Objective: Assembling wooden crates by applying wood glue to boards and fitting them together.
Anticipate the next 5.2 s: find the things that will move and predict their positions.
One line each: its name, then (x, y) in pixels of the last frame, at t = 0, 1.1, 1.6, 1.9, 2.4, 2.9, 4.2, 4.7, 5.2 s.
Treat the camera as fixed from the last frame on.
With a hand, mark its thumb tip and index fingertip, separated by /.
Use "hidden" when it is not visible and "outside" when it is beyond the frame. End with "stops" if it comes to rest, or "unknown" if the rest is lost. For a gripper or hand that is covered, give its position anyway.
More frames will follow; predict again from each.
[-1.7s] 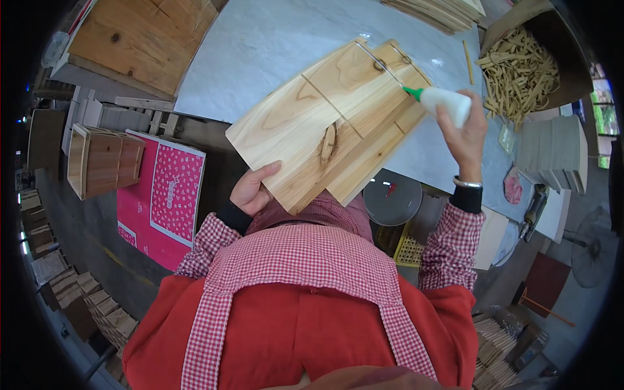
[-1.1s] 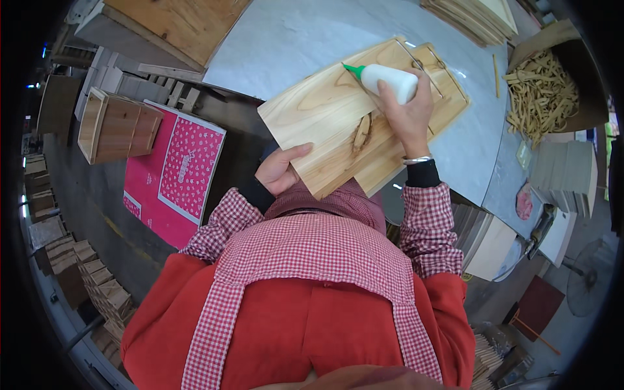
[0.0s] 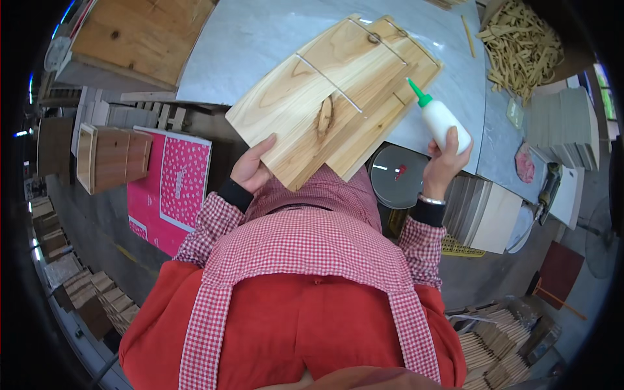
white glue bottle with green nozzle: (444, 123) (377, 168) (349, 177) (436, 164) (479, 179) (442, 85) (454, 129) (486, 93) (462, 112)
grooved wooden panel with large dark knot: (314, 105) (309, 101) (307, 88) (328, 60) outside outside stops
grooved yellowish wooden panel with pale stripe: (375, 127) (375, 127) (375, 127) (375, 127) (375, 127) (375, 127) (357, 96) (360, 92) (357, 87)
left hand: (273, 137)/(283, 128) (269, 120)/(280, 113) (272, 115)/(282, 105) (281, 100)/(295, 86) outside (266, 123)/(271, 132) (320, 123)/(331, 117) (307, 119)/(319, 112) (308, 112)/(321, 106)
right hand: (455, 128)/(457, 125) (383, 168)/(395, 157) (357, 180)/(373, 162) (448, 183)/(451, 160) (494, 194)/(488, 175) (449, 88)/(456, 87) (458, 129)/(470, 123) (497, 92)/(496, 99) (473, 109)/(474, 112)

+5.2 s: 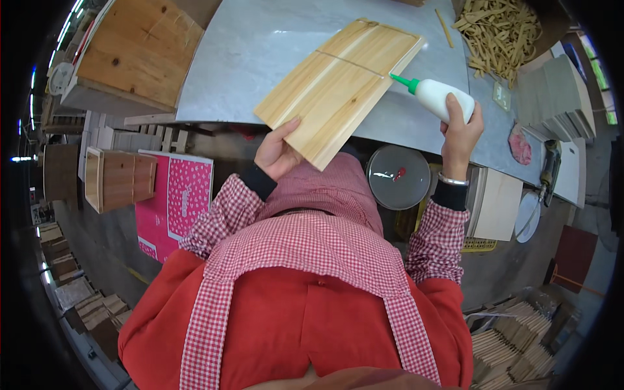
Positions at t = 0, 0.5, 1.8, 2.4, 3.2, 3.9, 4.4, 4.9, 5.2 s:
white glue bottle with green nozzle: (443, 99) (387, 152) (431, 111) (434, 101) (465, 86) (421, 41) (381, 33) (501, 103) (493, 137)
grooved yellowish wooden panel with pale stripe: (338, 91) (325, 71) (223, 75) stops
grooved pale wooden panel with small knots: hidden hidden outside outside outside (343, 118) (324, 120) (383, 147) (383, 147)
grooved wooden panel with X-braced back: hidden hidden hidden hidden hidden hidden (378, 158) (330, 110) (332, 108)
left hand: (296, 120)/(308, 113) (292, 99)/(304, 91) (224, 111)/(220, 126) outside outside (309, 156)/(316, 155) (290, 171)/(293, 158) (302, 180)/(315, 161) (309, 156)/(325, 138)
right hand: (452, 94)/(456, 98) (395, 149)/(404, 137) (450, 116)/(444, 107) (453, 104)/(444, 100) (447, 67)/(432, 70) (427, 40)/(438, 42) (386, 26)/(397, 27) (513, 116)/(503, 98) (507, 151)/(497, 133)

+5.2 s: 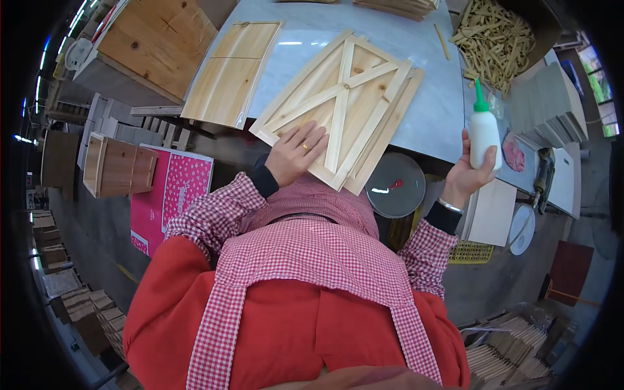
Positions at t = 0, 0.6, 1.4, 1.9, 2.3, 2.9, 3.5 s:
white glue bottle with green nozzle: (485, 138) (465, 97) (391, 72) (417, 65) (403, 53) (436, 85) (378, 93)
grooved wooden panel with X-braced back: (333, 109) (343, 108) (319, 133) (328, 126) (335, 118) (335, 118) (331, 122)
left hand: (309, 155)/(325, 137) (317, 144)/(325, 140) (282, 172)/(286, 164) unknown
right hand: (498, 150)/(489, 135) (476, 102)/(477, 100) (396, 67)/(406, 66) (418, 60)/(433, 61) (400, 49)/(418, 44) (432, 82)/(448, 78) (378, 91)/(394, 79)

